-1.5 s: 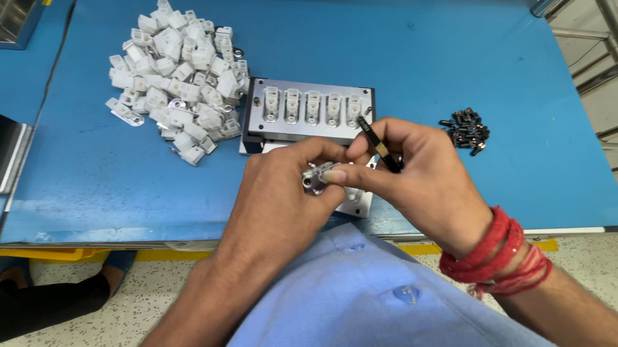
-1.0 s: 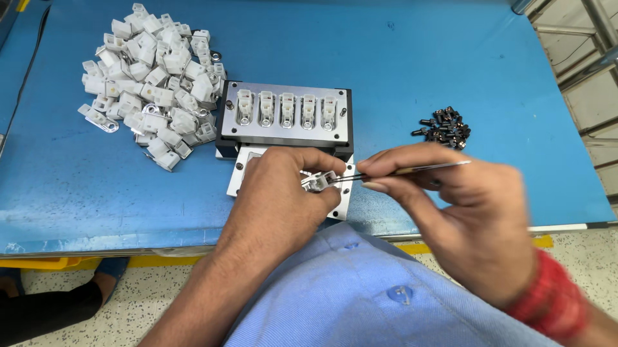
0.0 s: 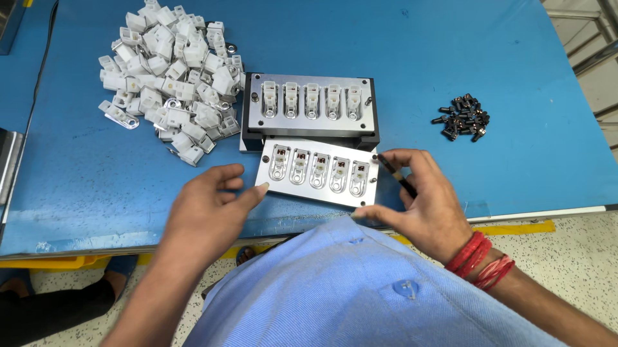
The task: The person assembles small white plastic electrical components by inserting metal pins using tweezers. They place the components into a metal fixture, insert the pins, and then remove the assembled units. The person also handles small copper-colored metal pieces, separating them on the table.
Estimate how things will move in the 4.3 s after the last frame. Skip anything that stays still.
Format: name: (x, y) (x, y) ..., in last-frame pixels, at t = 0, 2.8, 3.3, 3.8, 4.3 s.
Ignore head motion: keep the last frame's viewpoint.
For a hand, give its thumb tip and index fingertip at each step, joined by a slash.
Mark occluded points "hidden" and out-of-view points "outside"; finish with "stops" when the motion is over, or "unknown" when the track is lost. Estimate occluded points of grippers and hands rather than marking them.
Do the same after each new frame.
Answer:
black tweezers: (396, 175) (333, 215) (341, 207) (334, 201) (345, 182)
five-slot metal fixture plate: (317, 172) outside outside outside hidden
left hand: (262, 189)/(237, 169) outside (229, 163)/(232, 168) (241, 154)/(254, 185) (100, 106)/(85, 106)
right hand: (357, 214)/(385, 156) (307, 222)/(319, 218) (335, 219)/(319, 209) (329, 207)/(329, 199) (333, 190)/(343, 186)

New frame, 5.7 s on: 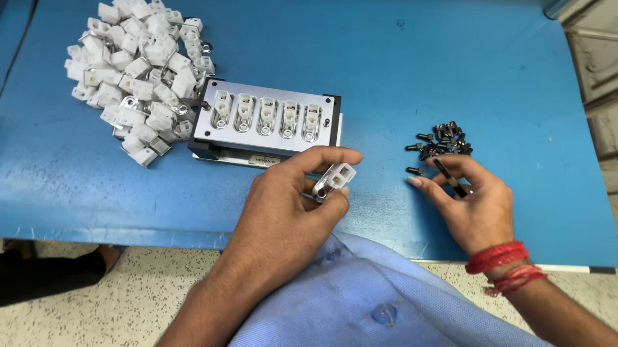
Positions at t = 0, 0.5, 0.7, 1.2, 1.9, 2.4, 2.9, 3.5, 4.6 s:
black tweezers: (450, 178) (381, 166) (360, 163) (322, 195) (432, 125) (343, 212) (292, 137) (351, 173) (282, 185)
white plastic component with metal tab: (334, 180) (319, 179) (296, 171) (260, 187) stops
white plastic component with metal tab: hidden hidden hidden hidden hidden (156, 130) (248, 141) (285, 172) (242, 190)
small black pin: (413, 171) (340, 177) (318, 167) (291, 172) (252, 178) stops
left hand: (345, 195)/(358, 155) (332, 191)/(350, 156) (306, 189)/(320, 165) (285, 200)/(301, 171) (157, 161)/(115, 133) (173, 144)/(145, 123) (269, 181)/(261, 135) (304, 186)/(309, 164) (266, 202)/(271, 174)
right hand: (415, 185)/(431, 167) (346, 195)/(357, 189) (327, 179)/(332, 177) (291, 196)/(292, 172) (397, 147)/(407, 138) (311, 236)/(315, 222) (252, 170)/(275, 157) (311, 179)/(307, 157) (273, 190)/(272, 171)

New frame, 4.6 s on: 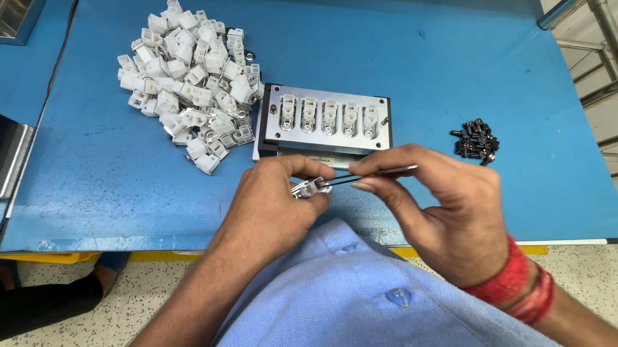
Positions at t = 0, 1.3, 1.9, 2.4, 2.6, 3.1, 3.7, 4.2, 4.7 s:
black tweezers: (372, 175) (449, 124) (436, 164) (369, 155) (394, 177) (410, 173) (419, 173) (435, 173) (436, 172)
white plastic component with metal tab: hidden (275, 144) (302, 184) (326, 186) (336, 184) (336, 196) (285, 188) stops
white plastic component with metal tab: hidden hidden hidden hidden hidden hidden hidden (189, 128) (210, 121)
small black pin: (321, 183) (296, 177) stops
left hand: (329, 199)/(326, 173) (282, 146)/(264, 135) (327, 188)/(313, 169) (353, 191)/(346, 167) (351, 190)/(340, 173) (341, 200)/(334, 181) (225, 171)/(207, 146) (222, 140)/(199, 119) (208, 112)/(206, 112)
right hand: (361, 181)/(363, 163) (419, 138)/(422, 133) (406, 173)/(410, 166) (342, 173)/(349, 172) (386, 185)/(379, 170) (404, 182)/(398, 165) (388, 181)/(405, 178) (411, 166)/(425, 169) (413, 170)/(429, 170)

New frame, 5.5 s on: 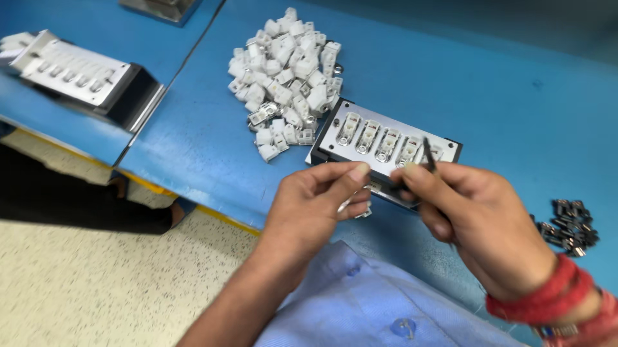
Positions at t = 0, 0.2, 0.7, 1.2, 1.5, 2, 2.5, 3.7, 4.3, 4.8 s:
black tweezers: (432, 166) (395, 143) (429, 202) (408, 198) (450, 230) (398, 227) (334, 220) (565, 220) (530, 206) (365, 168)
white plastic component with metal tab: (348, 200) (353, 191) (372, 235) (357, 241) (351, 220) (329, 207) (289, 197) (325, 190) stops
white plastic component with metal tab: hidden hidden hidden hidden hidden hidden hidden (269, 152) (257, 157) (292, 161)
small black pin: (394, 186) (365, 167) (390, 215) hidden hidden hidden hidden (312, 184) stops
small black pin: hidden hidden hidden hidden hidden hidden hidden hidden (494, 221) (324, 166)
left hand: (358, 169)/(366, 172) (355, 170)/(366, 166) (388, 243)/(382, 211) (386, 249)/(381, 214) (377, 230)/(373, 216) (345, 225)/(354, 213) (294, 210)/(313, 198) (305, 198)/(290, 169) (261, 167)/(239, 147) (309, 174)/(297, 156)
right hand: (417, 178)/(404, 195) (380, 153)/(365, 171) (403, 204)/(405, 231) (381, 224)/(387, 227) (425, 244)/(420, 229) (368, 238)/(368, 216) (309, 222)/(309, 201) (521, 236)/(544, 222) (512, 224)/(510, 234) (338, 177)/(342, 177)

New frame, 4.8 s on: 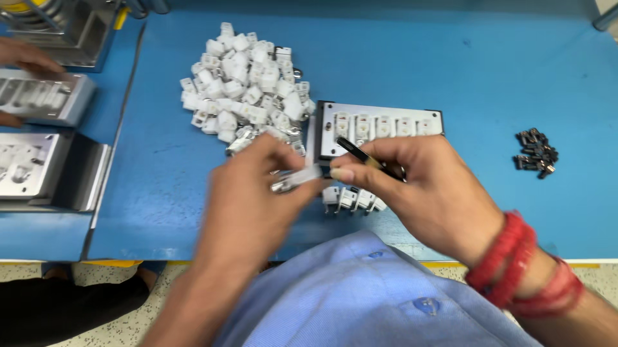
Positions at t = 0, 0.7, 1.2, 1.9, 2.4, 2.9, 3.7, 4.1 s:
black tweezers: (367, 159) (515, 166) (547, 171) (535, 155) (478, 185) (489, 164) (34, 78) hidden
five-slot metal fixture plate: (381, 128) (381, 128) (381, 128) (381, 128) (382, 133) (233, 138) outside outside
five-slot metal fixture plate: (41, 96) (41, 96) (41, 96) (41, 96) (41, 96) (41, 96) (24, 90) (189, 67)
white plastic component with metal tab: (297, 177) (371, 187) (432, 193) (310, 194) (317, 192) stops
small black pin: (325, 172) (374, 182) hidden hidden hidden hidden hidden hidden
left hand: (313, 184)/(293, 171) (385, 196)/(380, 177) (437, 200)/(434, 177) (314, 210)/(271, 173) (361, 148)/(355, 147) (220, 163)/(215, 149) outside outside
right hand: (347, 177)/(345, 176) (472, 194)/(467, 175) (513, 189)/(506, 169) (521, 172)/(505, 158) (471, 189)/(453, 191) (483, 167)/(461, 177) (33, 128)/(64, 72) (172, 68)/(219, 82)

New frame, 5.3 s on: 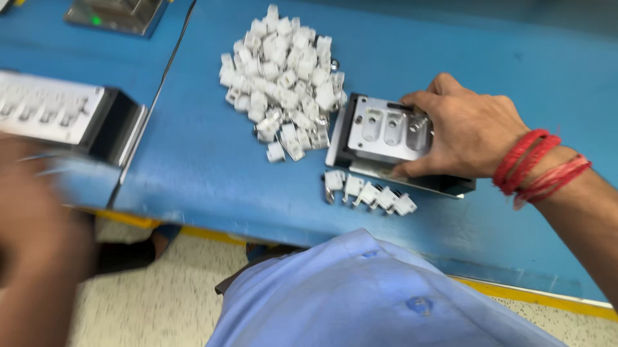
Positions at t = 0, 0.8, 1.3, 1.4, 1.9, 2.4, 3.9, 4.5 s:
black tweezers: (401, 106) (398, 157) (397, 119) (412, 135) (434, 135) (433, 128) (448, 137) (434, 134)
white plastic component with metal tab: (369, 194) (369, 194) (369, 194) (369, 194) (367, 191) (361, 186) (424, 140) (415, 134)
white plastic component with metal tab: (353, 186) (353, 186) (353, 187) (352, 184) (405, 142) (411, 135) (390, 130) (390, 130)
white plastic component with metal tab: (334, 182) (359, 167) (374, 123) stops
left hand: (71, 140)/(65, 147) (338, 176)/(343, 166) (346, 199)/(342, 201) (349, 195)/(346, 195) (370, 203)/(359, 192) (354, 194)/(346, 188) (382, 210)/(370, 196) (363, 211)/(365, 198)
right hand: (399, 177)/(408, 101) (361, 176)/(368, 148) (373, 134)/(388, 104) (378, 155)/(389, 120) (404, 156)/(421, 127) (410, 146)/(426, 120) (419, 154)/(426, 125) (407, 147)/(417, 116)

